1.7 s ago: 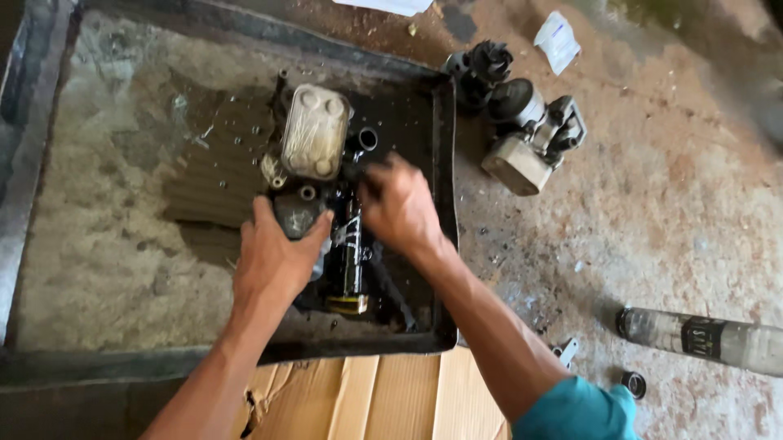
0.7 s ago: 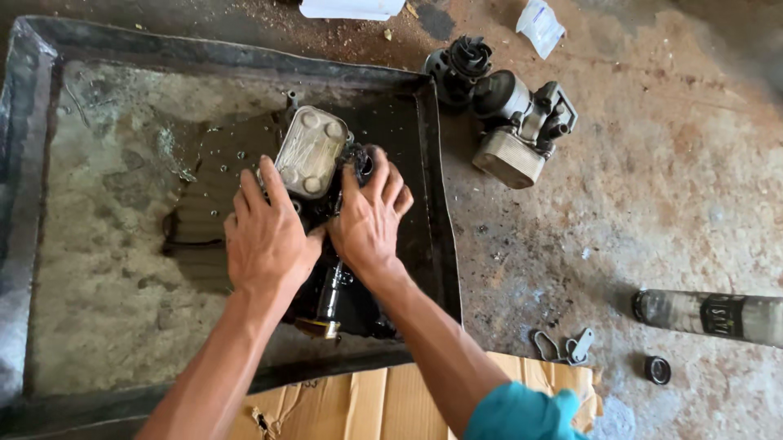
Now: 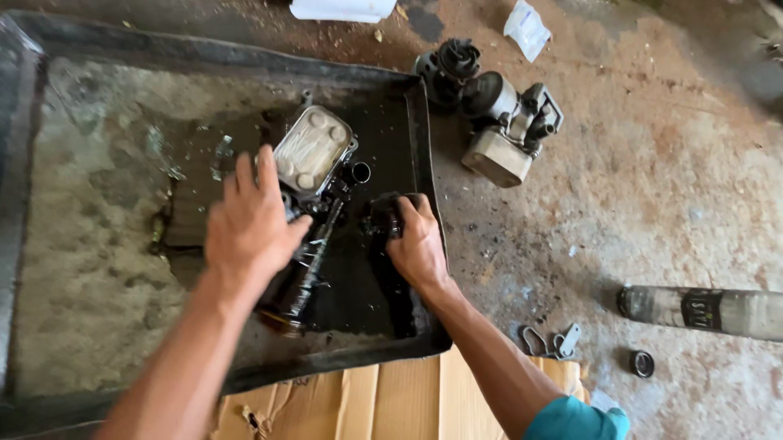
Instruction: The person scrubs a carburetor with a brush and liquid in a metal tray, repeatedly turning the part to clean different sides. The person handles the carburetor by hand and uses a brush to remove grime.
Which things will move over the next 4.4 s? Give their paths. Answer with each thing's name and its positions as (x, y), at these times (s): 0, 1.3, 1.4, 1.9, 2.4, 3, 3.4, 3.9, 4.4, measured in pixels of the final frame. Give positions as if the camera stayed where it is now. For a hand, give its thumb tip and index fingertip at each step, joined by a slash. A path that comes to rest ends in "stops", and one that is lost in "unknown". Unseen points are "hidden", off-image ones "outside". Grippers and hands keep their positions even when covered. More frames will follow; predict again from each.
oily metal carburetor assembly with yellow cap: (297, 214) (293, 212) (296, 215) (302, 218) (308, 219) (314, 215) (314, 207) (303, 194) (302, 202)
dark grimy scrubbing brush: (387, 216) (386, 226) (393, 210) (384, 203) (375, 238) (361, 238) (364, 223) (394, 235) (365, 247)
left hand: (307, 221)/(261, 146) (303, 228)/(276, 139) (303, 231)/(280, 141) (310, 230)/(283, 144) (316, 228)/(277, 152) (316, 211)/(276, 148) (323, 199)/(268, 146) (309, 187)/(241, 148) (310, 193)/(246, 155)
right hand: (393, 240)/(386, 206) (390, 233)/(381, 202) (396, 222)/(394, 191) (396, 220)/(371, 187) (379, 267)/(383, 222) (360, 255)/(361, 220) (363, 230)/(366, 200) (377, 243)/(383, 219) (360, 257)/(375, 238)

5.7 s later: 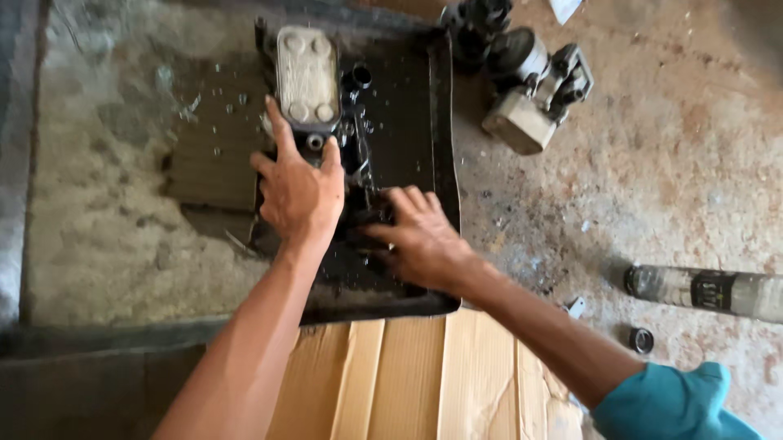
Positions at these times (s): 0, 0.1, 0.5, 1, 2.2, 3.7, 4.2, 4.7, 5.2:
oily metal carburetor assembly with yellow cap: (324, 153) (327, 161) (301, 174) (305, 171) (308, 165) (300, 161) (293, 176) (292, 164) (317, 180)
dark grimy scrubbing brush: (377, 218) (409, 231) (426, 234) (420, 230) (440, 232) (391, 213) (376, 227) (376, 242) (390, 220)
left hand: (332, 146)/(263, 102) (336, 148)/(265, 103) (315, 159)/(221, 193) (350, 260)/(369, 170) (366, 194)/(374, 160) (359, 209)/(332, 157) (317, 185)/(294, 145) (315, 175)/(270, 147) (295, 166)/(292, 164)
right hand: (390, 260)/(376, 232) (408, 248)/(406, 220) (423, 260)/(416, 229) (408, 232)/(419, 218) (426, 230)/(431, 219) (396, 231)/(392, 204) (360, 234)/(352, 229) (359, 246)/(356, 231) (389, 234)/(391, 214)

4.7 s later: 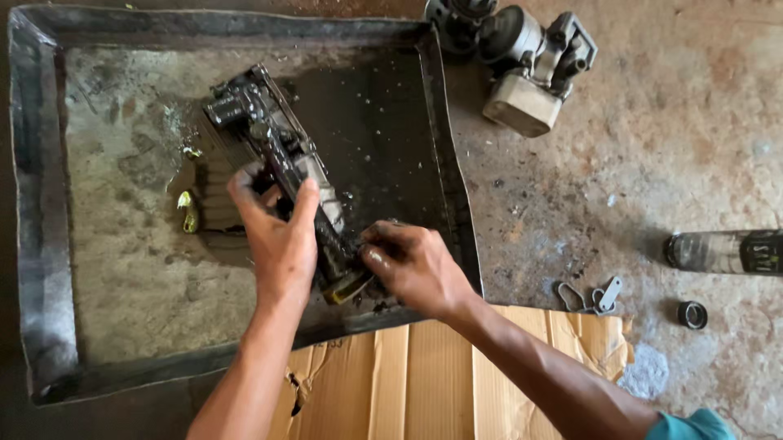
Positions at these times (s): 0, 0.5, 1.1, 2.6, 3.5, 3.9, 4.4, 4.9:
oily metal carburetor assembly with yellow cap: (288, 181) (314, 192) (314, 189) (305, 192) (307, 191) (282, 194) (279, 198) (279, 204)
dark grimy scrubbing brush: (377, 247) (392, 223) (344, 197) (387, 213) (362, 218) (359, 230) (362, 186) (415, 214)
left hand: (311, 188)/(265, 167) (289, 183)/(290, 180) (272, 199)/(293, 175) (280, 186)/(270, 183) (312, 191)/(304, 211) (281, 207)/(279, 227) (283, 224)/(299, 235) (322, 263)/(294, 272)
right hand: (360, 253)/(357, 238) (393, 237)/(393, 217) (311, 203)/(304, 180) (386, 229)/(383, 206) (347, 228)/(352, 213) (353, 225)/(355, 214) (355, 194)/(356, 180) (414, 222)/(416, 197)

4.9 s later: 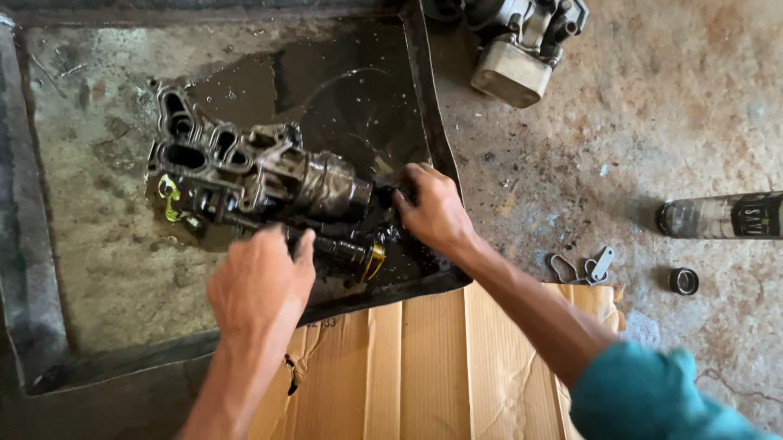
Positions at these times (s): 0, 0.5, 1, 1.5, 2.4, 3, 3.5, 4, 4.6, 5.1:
oily metal carburetor assembly with yellow cap: (263, 183) (262, 189) (266, 197) (258, 184) (257, 195) (238, 185) (241, 194) (281, 210) stops
dark grimy scrubbing brush: (404, 192) (355, 181) (356, 184) (352, 174) (353, 183) (339, 146) (424, 170) (395, 215) (337, 185) (327, 190)
left hand: (310, 243)/(282, 253) (324, 236)/(307, 155) (331, 239)/(308, 160) (324, 233)/(310, 157) (295, 212)/(257, 166) (299, 238)/(244, 158) (271, 245)/(236, 146) (328, 239)/(292, 180) (321, 260)/(297, 187) (293, 251)/(291, 189)
right hand: (403, 199)/(405, 174) (355, 169)/(357, 184) (357, 183)/(359, 159) (351, 188)/(349, 166) (331, 240)/(351, 163) (358, 197)/(349, 122) (418, 174)/(426, 156) (399, 252)/(393, 223) (347, 220)/(324, 187) (336, 232)/(318, 191)

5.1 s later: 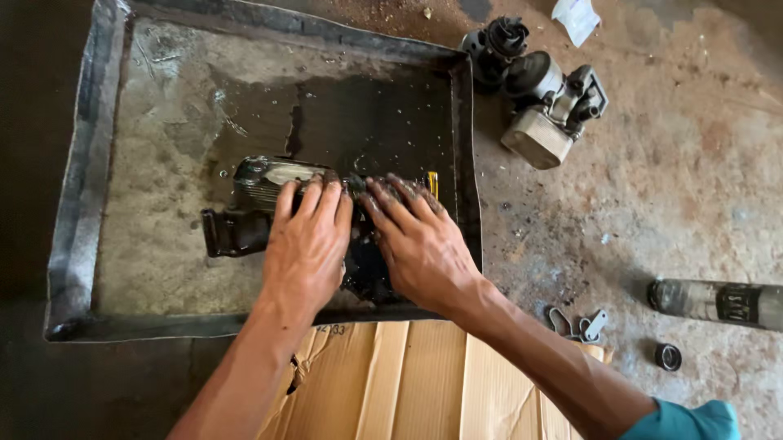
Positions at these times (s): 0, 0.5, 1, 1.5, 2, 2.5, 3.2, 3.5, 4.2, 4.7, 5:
oily metal carburetor assembly with yellow cap: (321, 210) (326, 212) (331, 204) (330, 202) (333, 207) (330, 202) (345, 219) (340, 192) (342, 186) (344, 193) (347, 193)
dark grimy scrubbing brush: (377, 196) (386, 210) (396, 199) (396, 192) (393, 211) (395, 195) (443, 239) (434, 236) (382, 163) (373, 163) (389, 200)
left hand: (327, 249)/(339, 191) (339, 258)/(342, 187) (340, 258)/(347, 188) (334, 238)/(348, 189) (340, 234)/(349, 195) (339, 231)/(344, 189) (337, 275)/(363, 202) (345, 225)/(360, 174) (348, 247)/(333, 163) (347, 253)/(332, 161) (348, 257)/(333, 164)
right hand: (379, 234)/(369, 195) (399, 271)/(374, 232) (394, 248)/(382, 203) (384, 226)/(390, 188) (397, 274)/(384, 233) (389, 242)/(393, 199) (453, 243)/(455, 234) (429, 264)/(429, 248) (361, 179)/(368, 173) (357, 183)/(370, 182) (397, 235)/(382, 205)

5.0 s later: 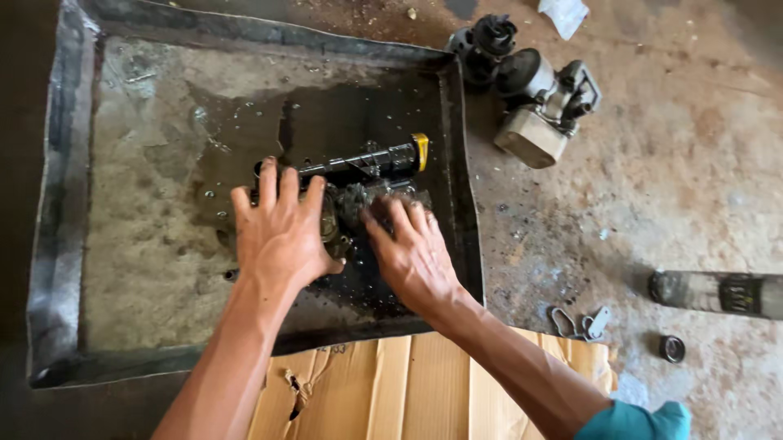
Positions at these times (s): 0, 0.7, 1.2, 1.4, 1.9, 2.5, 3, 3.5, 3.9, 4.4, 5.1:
oily metal carburetor assembly with yellow cap: (333, 205) (347, 172) (341, 168) (343, 165) (341, 177) (340, 177) (326, 175) (314, 158) (307, 164) (292, 164) (287, 166)
dark grimy scrubbing brush: (377, 210) (408, 249) (398, 210) (393, 193) (401, 225) (400, 193) (343, 199) (332, 206) (338, 211) (340, 228) (410, 219)
left hand: (338, 271)/(316, 176) (359, 205)/(311, 188) (352, 199)/(304, 179) (353, 199)/(304, 179) (356, 199)/(300, 177) (357, 284)/(312, 188) (352, 281)/(307, 197) (350, 262)/(301, 195) (347, 266)/(294, 179) (330, 274)/(329, 163) (362, 218)/(339, 145)
right hand: (388, 246)/(370, 216) (407, 268)/(395, 247) (385, 228)/(378, 206) (404, 236)/(392, 199) (412, 246)/(386, 210) (391, 211)/(393, 188) (345, 212)/(346, 198) (337, 238)/(337, 224) (344, 241)/(340, 226) (360, 260)/(345, 246) (413, 225)/(408, 211)

